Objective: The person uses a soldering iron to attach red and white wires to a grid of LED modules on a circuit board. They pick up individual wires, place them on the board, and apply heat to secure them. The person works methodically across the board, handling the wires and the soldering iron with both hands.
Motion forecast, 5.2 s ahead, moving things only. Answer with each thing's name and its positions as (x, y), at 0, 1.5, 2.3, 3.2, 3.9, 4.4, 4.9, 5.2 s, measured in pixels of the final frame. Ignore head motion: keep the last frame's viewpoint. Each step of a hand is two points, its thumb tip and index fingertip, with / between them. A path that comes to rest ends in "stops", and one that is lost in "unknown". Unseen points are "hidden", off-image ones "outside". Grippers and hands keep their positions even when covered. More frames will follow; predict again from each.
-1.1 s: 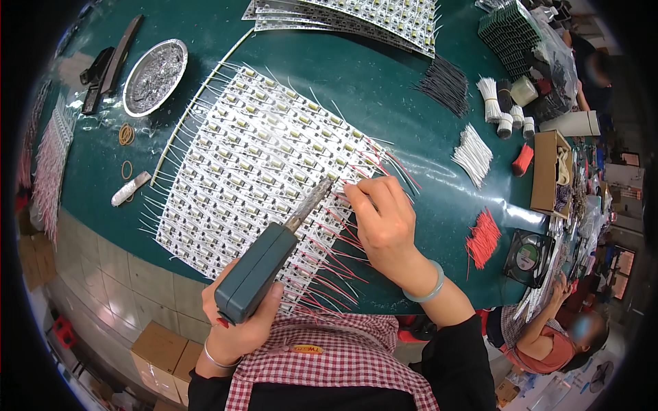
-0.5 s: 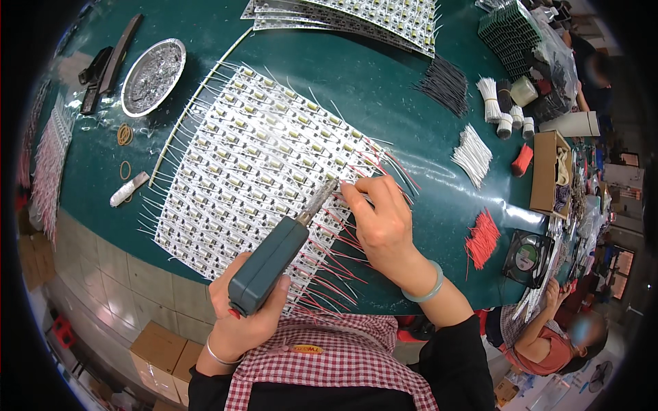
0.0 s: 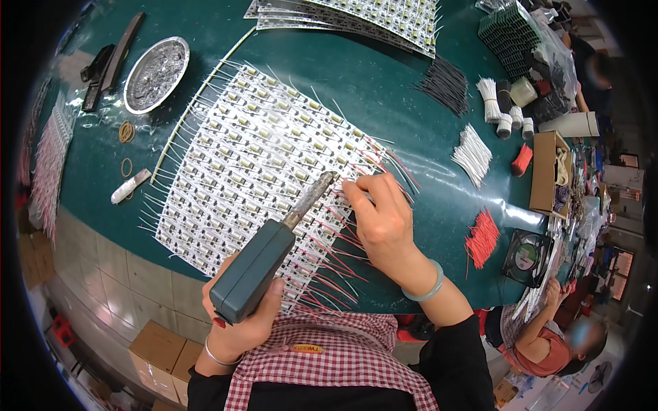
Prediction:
teal soldering gun: (260, 262) (261, 274) (251, 285) (262, 282) (252, 288) (257, 283) (258, 282) (241, 288)
left hand: (276, 284)/(267, 261) (275, 292)/(268, 279) (264, 302)/(256, 285) (270, 301)/(263, 289) (265, 306)/(257, 290) (269, 302)/(261, 288) (270, 301)/(262, 286) (262, 304)/(252, 287)
right hand: (355, 205)/(350, 183) (349, 218)/(342, 196) (343, 230)/(336, 212) stops

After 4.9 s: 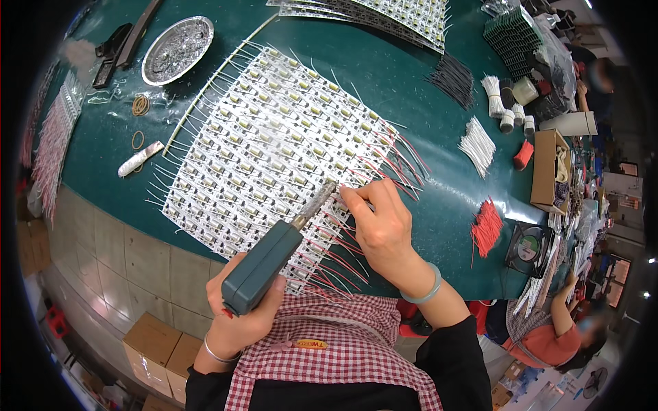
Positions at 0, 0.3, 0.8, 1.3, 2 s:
teal soldering gun: (268, 260) (250, 266) (251, 271) (259, 273) (252, 277)
left hand: (280, 280)/(273, 264) (271, 284)/(261, 266) (266, 289)/(259, 270) (270, 291)/(263, 277) (268, 292)/(262, 277)
right hand: (354, 210)/(347, 190) (355, 210)/(347, 189) (351, 217)/(340, 202) (346, 222)/(340, 206) (346, 222)/(341, 205)

